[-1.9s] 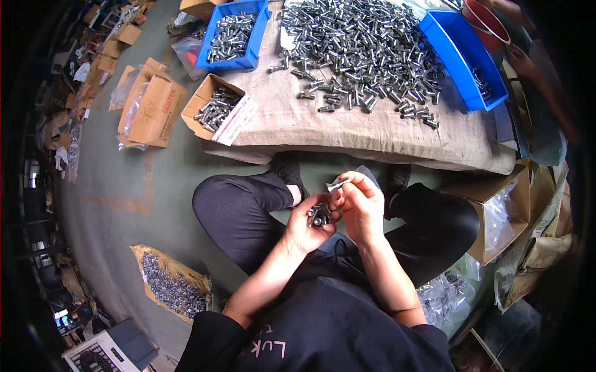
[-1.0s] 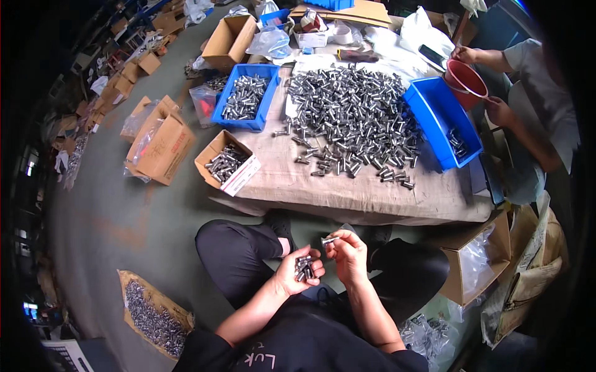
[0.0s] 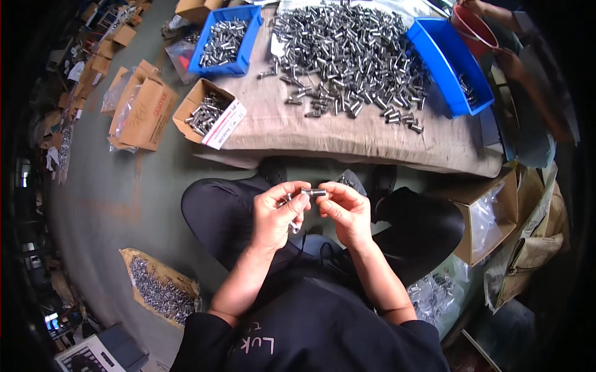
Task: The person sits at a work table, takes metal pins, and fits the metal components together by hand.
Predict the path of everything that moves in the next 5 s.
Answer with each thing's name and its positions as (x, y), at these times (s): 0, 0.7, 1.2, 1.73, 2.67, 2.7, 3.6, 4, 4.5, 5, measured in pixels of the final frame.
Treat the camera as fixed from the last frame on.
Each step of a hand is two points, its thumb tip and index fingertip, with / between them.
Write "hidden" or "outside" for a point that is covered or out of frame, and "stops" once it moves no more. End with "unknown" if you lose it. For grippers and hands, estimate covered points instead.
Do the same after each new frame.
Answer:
handful of metal pins: (292, 216) (290, 224) (293, 230) (291, 231) (291, 229) (291, 229) (270, 228) (268, 223) (257, 226) (242, 122)
flanged metal pin: (314, 193) (313, 202) (312, 205) (313, 205) hidden hidden hidden hidden hidden hidden
flanged metal pin: hidden hidden hidden hidden (301, 207) (301, 206) (292, 196) (292, 199) (297, 192) hidden
left hand: (303, 195)/(307, 186) (307, 211)/(306, 191) (301, 208)/(302, 193) (305, 214)/(306, 193) (293, 199)/(302, 188) (294, 198)/(302, 188) (277, 198)/(283, 188) (284, 208)/(284, 194) (262, 199)/(265, 181) (243, 90)/(253, 86)
right hand: (323, 203)/(323, 186) (326, 206)/(322, 196) (320, 213)/(324, 196) (321, 212)/(320, 197) (325, 209)/(321, 210) (319, 213)/(315, 213) (314, 203)/(316, 191) (308, 205)/(308, 190) (309, 196)/(307, 186) (337, 182)/(335, 190)

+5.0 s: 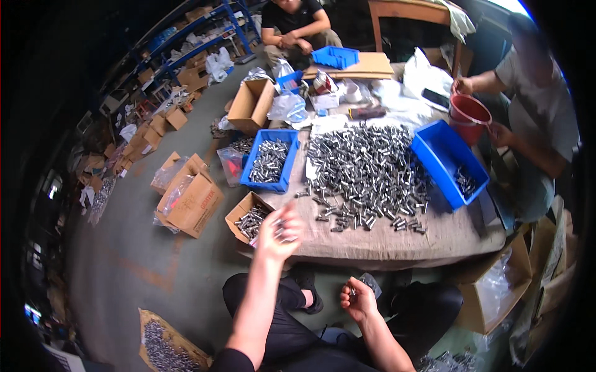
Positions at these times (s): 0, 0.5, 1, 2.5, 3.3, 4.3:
handful of metal pins: (280, 231) (303, 266) (279, 253) (321, 294) (312, 296) (319, 301)
left hand: (282, 206)/(289, 205) (300, 244)/(308, 254) (262, 225)/(276, 239) (318, 269)/(331, 280) (329, 289)/(329, 277) (315, 275)/(330, 275)
right hand: (353, 278)/(351, 284) (365, 279)/(363, 281) (356, 277)/(355, 287) (343, 286)/(347, 276) (338, 290)/(341, 280) (352, 283)/(348, 283)

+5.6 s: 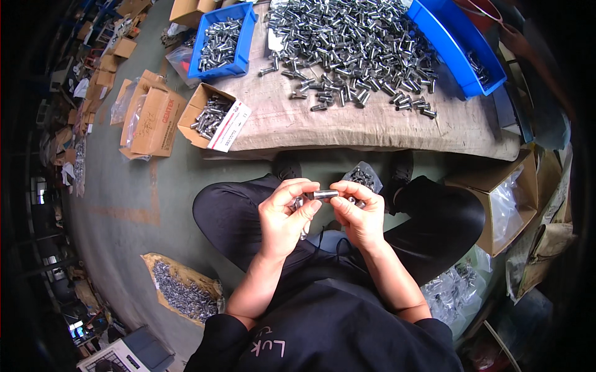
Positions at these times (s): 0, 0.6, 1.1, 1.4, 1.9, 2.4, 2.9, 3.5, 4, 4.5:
handful of metal pins: (298, 208) (295, 209) (296, 208) (294, 206) (309, 224) (300, 233) (297, 217) (292, 214) (291, 216) (300, 224)
left hand: (318, 201)/(314, 184) (315, 200)/(314, 184) (317, 201)/(314, 186) (318, 203)/(316, 182) (305, 183)/(313, 171) (313, 195)/(320, 189) (318, 201)/(319, 183) (317, 204)/(314, 185) (313, 207)/(314, 192) (286, 180)/(304, 171)
right hand: (334, 199)/(333, 186) (331, 203)/(334, 186) (331, 205)/(334, 188) (336, 199)/(334, 186) (316, 207)/(311, 198) (332, 203)/(328, 189) (333, 203)/(329, 188) (333, 205)/(330, 188) (333, 205)/(330, 188) (332, 203)/(328, 206)

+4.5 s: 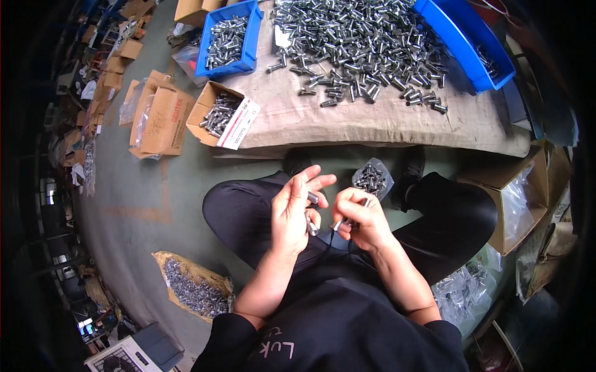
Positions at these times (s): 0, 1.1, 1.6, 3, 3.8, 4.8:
handful of metal pins: (311, 221) (306, 238) (305, 236) (349, 208) hidden hidden
flanged metal pin: hidden hidden hidden (364, 186) (348, 197) (361, 204)
left hand: (296, 177)/(315, 168) (322, 204)/(322, 186) (320, 199)/(318, 185) (352, 174)/(368, 162) (341, 203)/(343, 186) (340, 210)/(334, 174)
right hand: (343, 200)/(339, 203) (344, 203)/(339, 191) (340, 205)/(336, 191) (377, 191)/(370, 182) (356, 204)/(354, 189) (376, 196)/(363, 192)

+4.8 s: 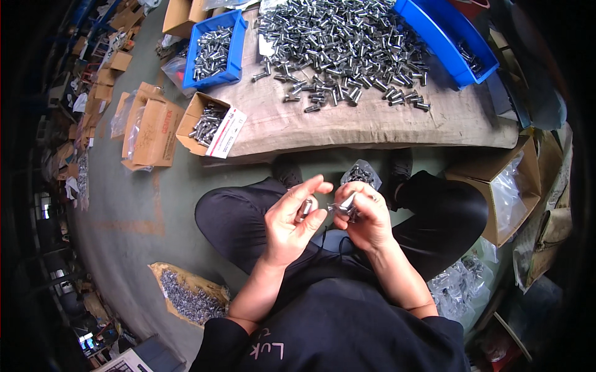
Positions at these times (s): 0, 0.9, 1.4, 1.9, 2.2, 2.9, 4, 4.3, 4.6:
flanged metal pin: (304, 209) (328, 204) (330, 202) (327, 204) (325, 204) (322, 205) (323, 202) (331, 207) (334, 206)
left hand: (325, 210)/(317, 177) (315, 205)/(318, 196) (320, 210)/(317, 195) (315, 210)/(315, 191) (315, 209)/(315, 192) (313, 207)/(318, 187) (322, 207)/(315, 191) (328, 210)/(325, 195) (333, 206)/(330, 190)
right hand: (359, 195)/(346, 192) (337, 207)/(334, 195) (338, 207)/(336, 194) (335, 211)/(333, 196) (333, 213)/(333, 196) (329, 219)/(332, 201) (334, 205)/(319, 205) (335, 203)/(320, 204) (338, 199)/(324, 201)

